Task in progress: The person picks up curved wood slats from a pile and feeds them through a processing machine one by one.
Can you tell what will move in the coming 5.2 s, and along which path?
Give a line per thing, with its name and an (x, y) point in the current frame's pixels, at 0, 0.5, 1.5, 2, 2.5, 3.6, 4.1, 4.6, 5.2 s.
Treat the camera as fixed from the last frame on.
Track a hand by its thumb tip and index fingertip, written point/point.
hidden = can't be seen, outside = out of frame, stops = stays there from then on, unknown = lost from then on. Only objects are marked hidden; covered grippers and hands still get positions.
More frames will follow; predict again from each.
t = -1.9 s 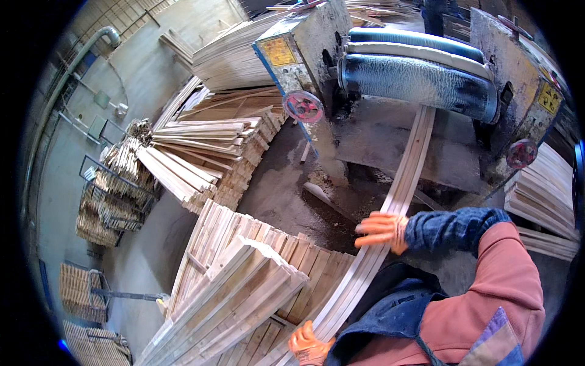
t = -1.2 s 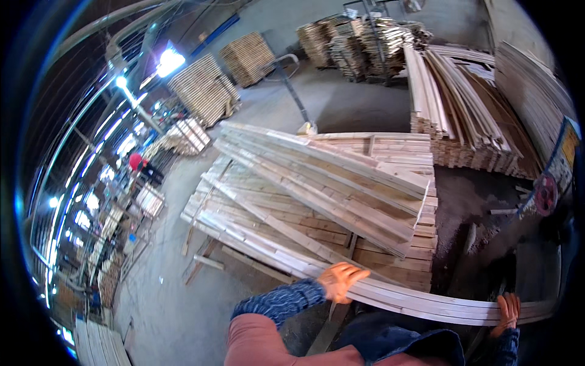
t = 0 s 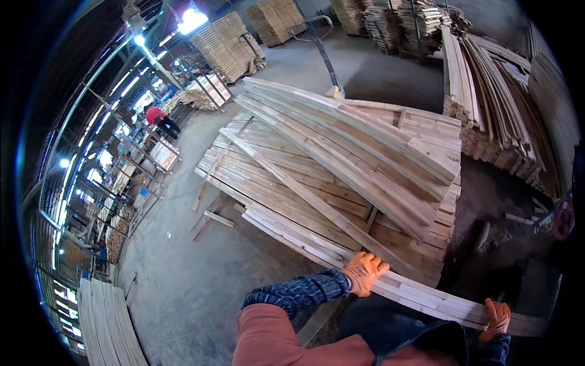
bundle of wood slats: (402, 288) (441, 287) (512, 315) (512, 315) (512, 315) hidden hidden hidden hidden
bundle of wood slats: (329, 190) (329, 190) (329, 190) (329, 190) (376, 149) (354, 161) (366, 165) (327, 176) (320, 171)
left hand: (370, 290)/(386, 264) (420, 298)/(443, 262) (426, 279)/(432, 263) (368, 264)/(369, 255) (373, 204)/(367, 205) (358, 189)/(364, 194) (362, 186)/(370, 194) (345, 208)/(355, 216) (373, 269)/(377, 270)
right hand: (485, 318)/(490, 300) (461, 310)/(466, 275) (432, 250)/(441, 234) (430, 229)/(438, 220) (427, 229)/(441, 214) (428, 244)/(432, 251) (424, 240)/(430, 246) (383, 235)/(388, 236) (371, 253)/(379, 229)

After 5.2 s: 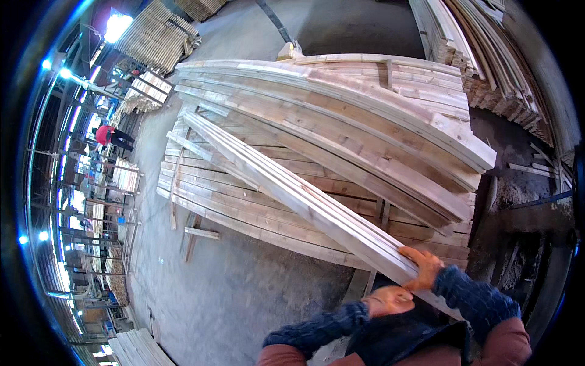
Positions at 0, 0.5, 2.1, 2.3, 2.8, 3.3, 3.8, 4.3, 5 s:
bundle of wood slats: (315, 209) (392, 251) (473, 319) (468, 313) (455, 313) (447, 304) (466, 305) (495, 317) (532, 316)
left hand: (411, 311)/(411, 301) (335, 236)/(356, 210) (388, 313)/(405, 281) (392, 309)/(405, 277) (460, 331)/(478, 299) (396, 316)/(415, 284) (407, 323)/(428, 291) (438, 336)/(453, 307) (387, 306)/(383, 292)
right hand: (405, 291)/(405, 249) (473, 323)/(476, 301) (509, 325)/(518, 299) (518, 319)/(528, 294) (486, 326)/(490, 305) (512, 317)/(521, 292) (497, 320)/(504, 294) (515, 296)/(520, 276) (436, 226)/(448, 218)

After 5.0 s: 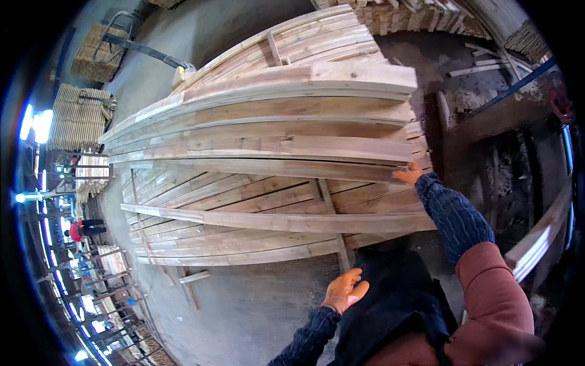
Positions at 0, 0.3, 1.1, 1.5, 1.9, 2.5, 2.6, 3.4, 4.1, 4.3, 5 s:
bundle of wood slats: (270, 167) (258, 172) (230, 226) (219, 236) (219, 242) (395, 247) (428, 252) (493, 262) (490, 269) (490, 284) (446, 287)
left hand: (366, 285)/(357, 271) (351, 275)/(347, 268) (243, 237)/(262, 226) (376, 264)/(381, 257) (311, 257)/(296, 217) (292, 244)/(295, 216) (289, 248)/(292, 221) (412, 272)/(422, 238) (348, 310)/(338, 278) (391, 307)/(389, 275) (362, 314)/(359, 287)
right hand: (387, 176)/(398, 160) (393, 182)/(395, 168) (389, 240)/(382, 237) (304, 247)/(289, 219) (413, 270)/(397, 227) (470, 264)/(464, 236) (474, 259)/(470, 231) (489, 249)/(494, 229) (518, 235)/(526, 202) (505, 251)/(512, 232) (520, 239)/(519, 211)

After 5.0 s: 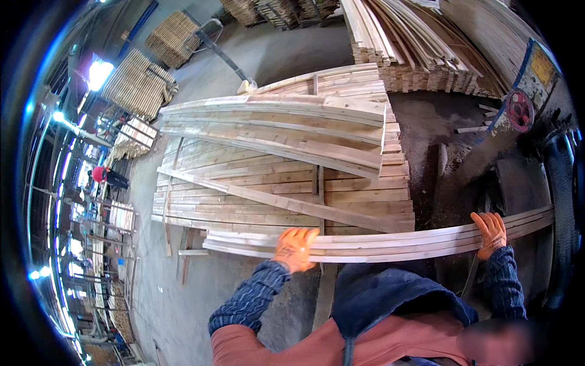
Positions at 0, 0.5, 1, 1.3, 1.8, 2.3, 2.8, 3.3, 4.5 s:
bundle of wood slats: (384, 247) (399, 235) (440, 234) (474, 238) (508, 201) (508, 201) hidden hidden hidden
bundle of wood slats: (279, 145) (279, 145) (279, 145) (279, 145) (279, 145) (288, 159) (269, 188) (266, 193) (384, 253)
left hand: (314, 262)/(317, 229) (343, 250)/(345, 213) (365, 255)/(374, 216) (396, 252)/(405, 219) (327, 208)/(325, 205) (306, 148)/(312, 156) (297, 184)/(301, 187) (349, 234)/(358, 238) (284, 226)/(290, 198)
right hand: (480, 249)/(474, 214) (460, 245)/(447, 210) (440, 249)/(428, 214) (414, 222)/(408, 201) (389, 154)/(391, 159) (390, 186)/(395, 172) (360, 210)/(364, 211) (309, 216)/(308, 201) (447, 264)/(439, 225)

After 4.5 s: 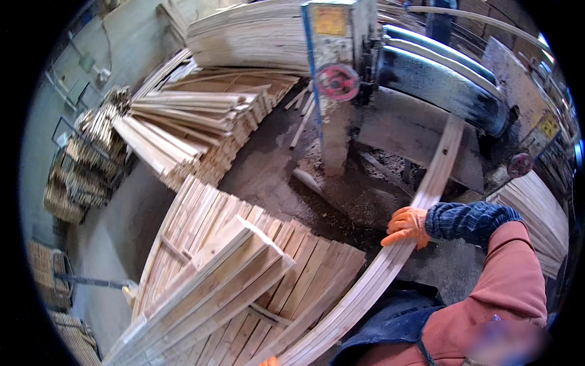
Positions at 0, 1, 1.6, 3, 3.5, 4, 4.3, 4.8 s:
bundle of wood slats: (366, 288) (395, 261) (389, 278) (373, 291) (394, 267) (394, 190) stops
left hand: outside/(272, 355) (364, 324)/(340, 314) (339, 361)/(321, 346) (367, 329)/(335, 315) (369, 332)/(341, 315) (334, 325)/(313, 317) (338, 359)/(327, 356) (305, 347)/(302, 342)
right hand: (416, 244)/(381, 241) (407, 221)/(382, 224) (408, 239)/(380, 238) (406, 243)/(368, 246) (387, 210)/(360, 194) (281, 249)/(264, 219) (263, 237)/(252, 205) (257, 218)/(251, 208)

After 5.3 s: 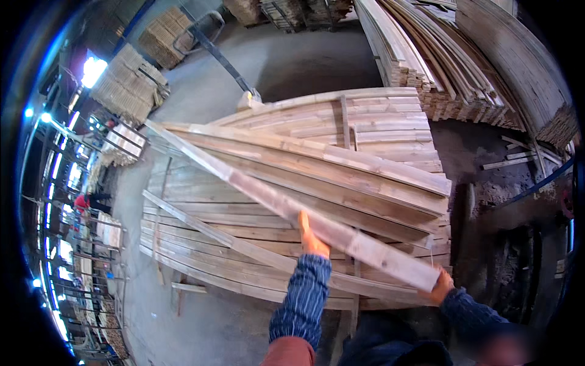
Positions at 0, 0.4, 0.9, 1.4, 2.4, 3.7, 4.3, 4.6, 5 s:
bundle of wood slats: (292, 212) (292, 239) (306, 260) (385, 307) (448, 305) (439, 322) (423, 337) (439, 329) (454, 320)
left hand: (300, 212)/(313, 209) (386, 305)/(391, 292) (359, 305)/(365, 273) (326, 304)/(339, 276) (437, 340)/(452, 312) (435, 347)/(452, 317) (380, 357)/(389, 333) (433, 351)/(451, 320) (371, 352)/(380, 325)
right hand: (422, 287)/(428, 271) (349, 268)/(339, 242) (426, 335)/(419, 302) (451, 347)/(450, 317) (496, 321)/(502, 306) (494, 331)/(491, 313) (508, 327)/(508, 310) (480, 336)/(480, 321) (495, 329)/(501, 301)

